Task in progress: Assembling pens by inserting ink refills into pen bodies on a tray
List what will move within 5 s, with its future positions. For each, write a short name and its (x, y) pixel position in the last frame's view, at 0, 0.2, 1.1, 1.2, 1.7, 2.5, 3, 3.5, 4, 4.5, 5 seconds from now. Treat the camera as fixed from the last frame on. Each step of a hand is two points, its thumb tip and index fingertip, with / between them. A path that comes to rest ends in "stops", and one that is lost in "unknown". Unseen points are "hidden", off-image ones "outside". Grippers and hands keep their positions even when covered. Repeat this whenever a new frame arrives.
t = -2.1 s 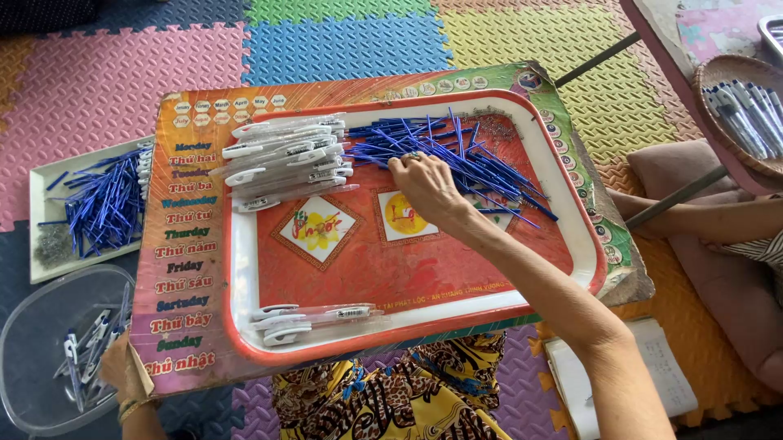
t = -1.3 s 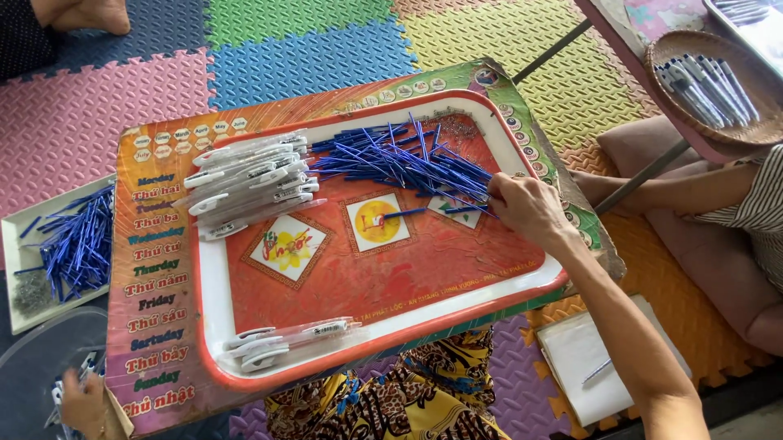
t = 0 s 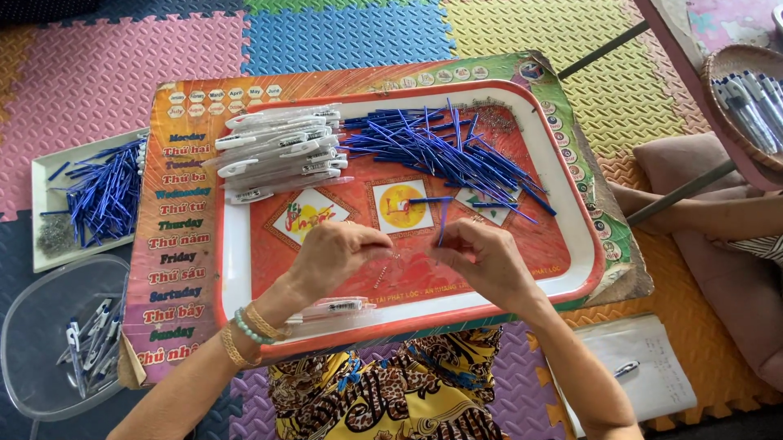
short dark blue pen plunger: (429, 200) (429, 200) (429, 200) (429, 200) (429, 200) (429, 200) (429, 200) (429, 200) (422, 201) (440, 205) (450, 197)
thin blue ink refill: (443, 222) (477, 225) (471, 239) (465, 244) (476, 232) (458, 258) (461, 267) (488, 243) (408, 176) hidden hidden
clear white pen body: hidden hidden hidden hidden hidden (329, 198) (356, 211) (389, 237) (380, 216) (381, 209) (389, 223)
small metal spring: hidden (401, 237) (409, 245) (413, 247) (425, 233) (401, 243) hidden hidden hidden hidden hidden
left hand: (388, 255)/(391, 249) (391, 240)/(397, 232) (403, 245)/(412, 237) (414, 254)/(417, 241) (332, 212)/(333, 189) (308, 171)/(291, 146) (325, 188)/(311, 170) (399, 254)/(388, 197) (380, 234)/(386, 207) (377, 223)/(391, 188) (386, 226)/(402, 206)
right hand: (433, 253)/(434, 243) (439, 238)/(451, 228) (427, 240)/(443, 236) (415, 248)/(429, 246) (437, 237)/(450, 231) (416, 250)/(431, 249) (411, 252)/(425, 253) (424, 238)/(440, 236) (428, 207)/(424, 197) (442, 213)/(447, 179) (456, 193)/(471, 179)

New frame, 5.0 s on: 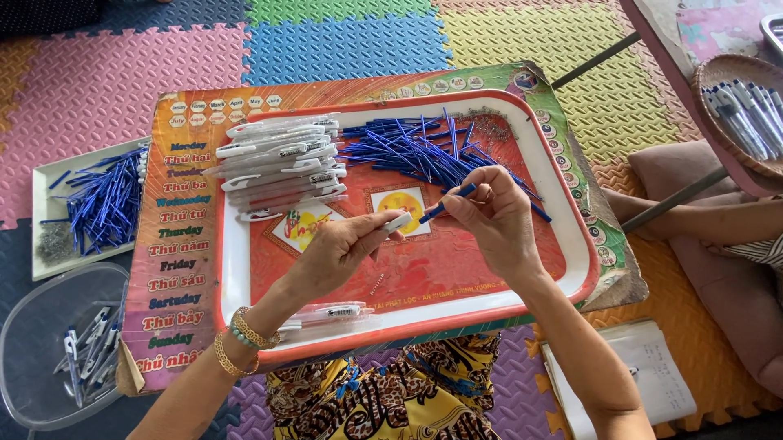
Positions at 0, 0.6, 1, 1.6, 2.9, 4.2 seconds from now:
short dark blue pen plunger: (447, 203) (441, 204) (441, 211) (441, 205) (431, 222) (423, 228)
left hand: (384, 231)/(399, 211) (393, 248)/(403, 222) (391, 251)/(403, 228) (388, 248)/(399, 222) (386, 253)/(396, 229) (391, 255)/(402, 229)
right hand: (452, 199)/(466, 185) (446, 199)/(438, 189) (436, 213)/(431, 204) (455, 196)/(441, 192) (423, 226)/(420, 216) (425, 226)/(421, 222)

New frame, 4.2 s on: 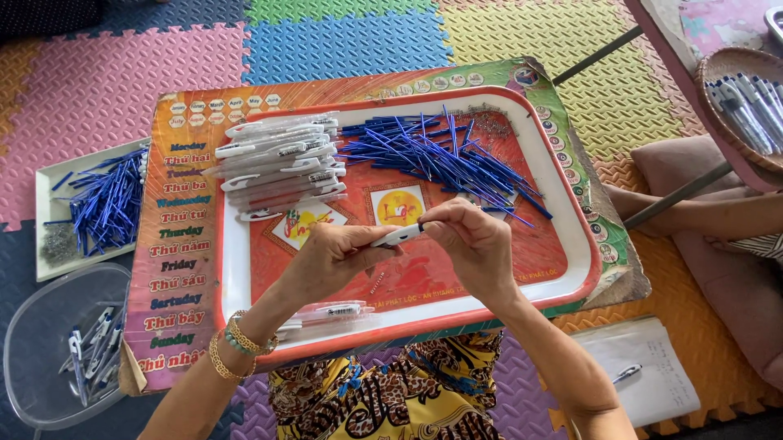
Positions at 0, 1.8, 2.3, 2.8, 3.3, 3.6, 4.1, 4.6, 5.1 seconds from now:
thin blue ink refill: hidden hidden hidden hidden hidden (511, 150) (517, 156) (489, 170) (452, 190)
short dark blue pen plunger: hidden (490, 212) (490, 212) (490, 212) (490, 212) (502, 218) (456, 254) (443, 252) (443, 252)
thin blue ink refill: hidden hidden (513, 217) (513, 217) (513, 217) (511, 228) (468, 266) (442, 256) (442, 256)
right hand: (424, 224)/(420, 220) (510, 211)/(507, 192) (531, 178)/(529, 170) (509, 171)/(507, 160) (517, 180)/(516, 174) (525, 170)/(526, 164) (530, 181)/(532, 174) (479, 210)/(479, 205) (438, 209)/(425, 216)

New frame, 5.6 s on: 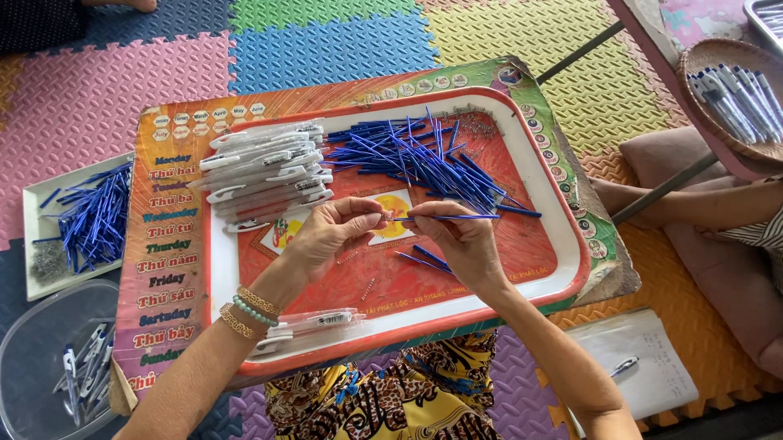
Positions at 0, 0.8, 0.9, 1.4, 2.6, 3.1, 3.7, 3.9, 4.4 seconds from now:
thin blue ink refill: (445, 218) (438, 231) (436, 230) (461, 238) hidden hidden hidden hidden hidden
short dark blue pen plunger: (432, 257) (432, 257) (432, 257) (432, 257) (428, 250) (438, 220) (427, 231) stops
clear white pen body: (308, 323) (308, 323) (308, 323) (312, 317) (365, 249) (384, 258) (379, 255) stops
small metal spring: (388, 219) (392, 223) (384, 225) (407, 238) hidden hidden hidden hidden hidden
left hand: (378, 215)/(381, 207) (386, 224)/(390, 214) (386, 238)/(388, 220) (325, 322)/(324, 312) (358, 261)/(367, 237) (383, 268)/(398, 234) (377, 265)/(394, 239) (368, 262)/(388, 237) (373, 260)/(393, 235)
right hand: (416, 220)/(412, 210) (404, 229)/(397, 217) (403, 230)/(396, 219) (424, 242)/(419, 232) (439, 257)/(433, 239) (431, 225)/(435, 213) (416, 239)/(420, 226) (411, 247)/(413, 234) (405, 246)/(409, 231)

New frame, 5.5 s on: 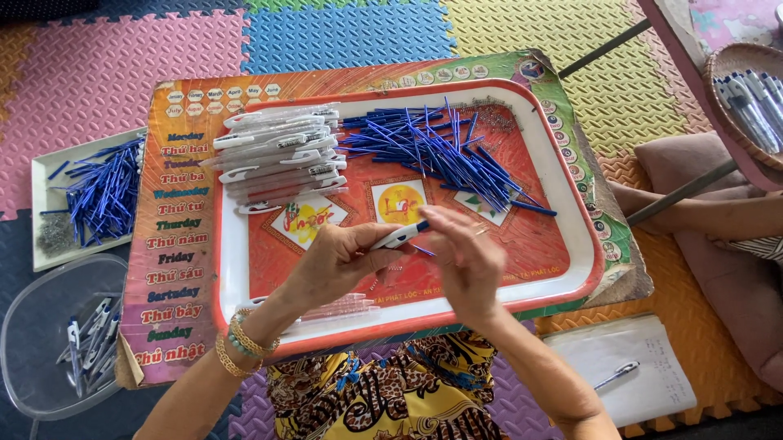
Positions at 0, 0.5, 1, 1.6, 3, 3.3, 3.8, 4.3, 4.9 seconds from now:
thin blue ink refill: (423, 251) (426, 250) (427, 250) (463, 244) (464, 246) (480, 244) (478, 246) (480, 256) (463, 276)
clear white pen body: hidden hidden (309, 304) (309, 304) hidden hidden hidden (342, 302) (313, 227)
small metal spring: hidden hidden hidden hidden (407, 255) (424, 250) (425, 253) (428, 257) (406, 267)
right hand: (434, 235)/(433, 209) (422, 243)/(416, 218) (444, 260)/(444, 239) (462, 244)/(442, 227) (433, 252)/(439, 243) (450, 247)/(456, 241) (446, 249)/(450, 243) (448, 256)/(451, 249) (427, 270)/(437, 266)

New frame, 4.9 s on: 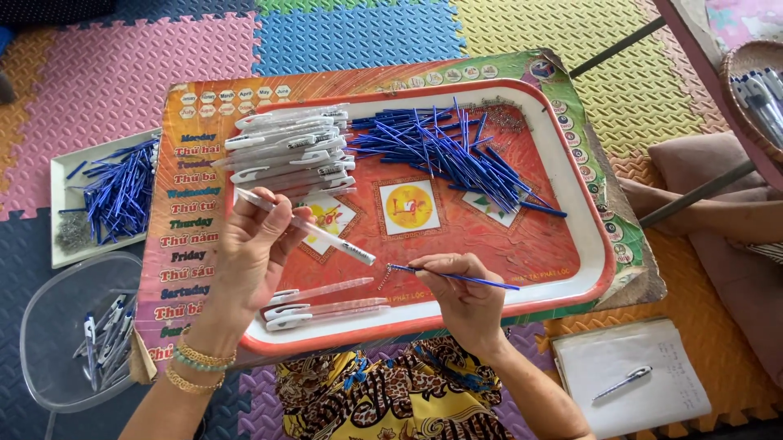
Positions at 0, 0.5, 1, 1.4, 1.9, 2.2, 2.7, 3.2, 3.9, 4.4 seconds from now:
thin blue ink refill: (455, 276) (467, 274) (469, 271) (452, 244) (401, 223) (408, 225) (426, 228) (465, 217) (457, 228) (473, 212)
clear white pen body: (306, 226) (341, 241) (377, 275) (392, 266) (381, 240) (385, 242) (390, 249) (365, 247) (376, 238) (378, 227)
short dark blue pen plunger: hidden hidden hidden hidden hidden (489, 166) (466, 204) (545, 189) (539, 215) (571, 198)
left hand: (284, 206)/(273, 202) (310, 224)/(304, 219) (362, 287)/(372, 271) (382, 276)/(398, 258) (376, 260)/(388, 233) (374, 257)/(386, 235) (382, 267)/(390, 242) (341, 255)/(358, 237) (360, 243)/(363, 234) (362, 243)/(370, 229)
right hand: (418, 270)/(428, 266) (418, 267)/(427, 266) (422, 270)/(429, 268) (422, 279)/(421, 233) (481, 180)/(487, 175) (479, 189)/(482, 166) (439, 226)/(437, 224) (518, 202)/(515, 200) (512, 221)/(510, 219) (545, 200)/(543, 203)

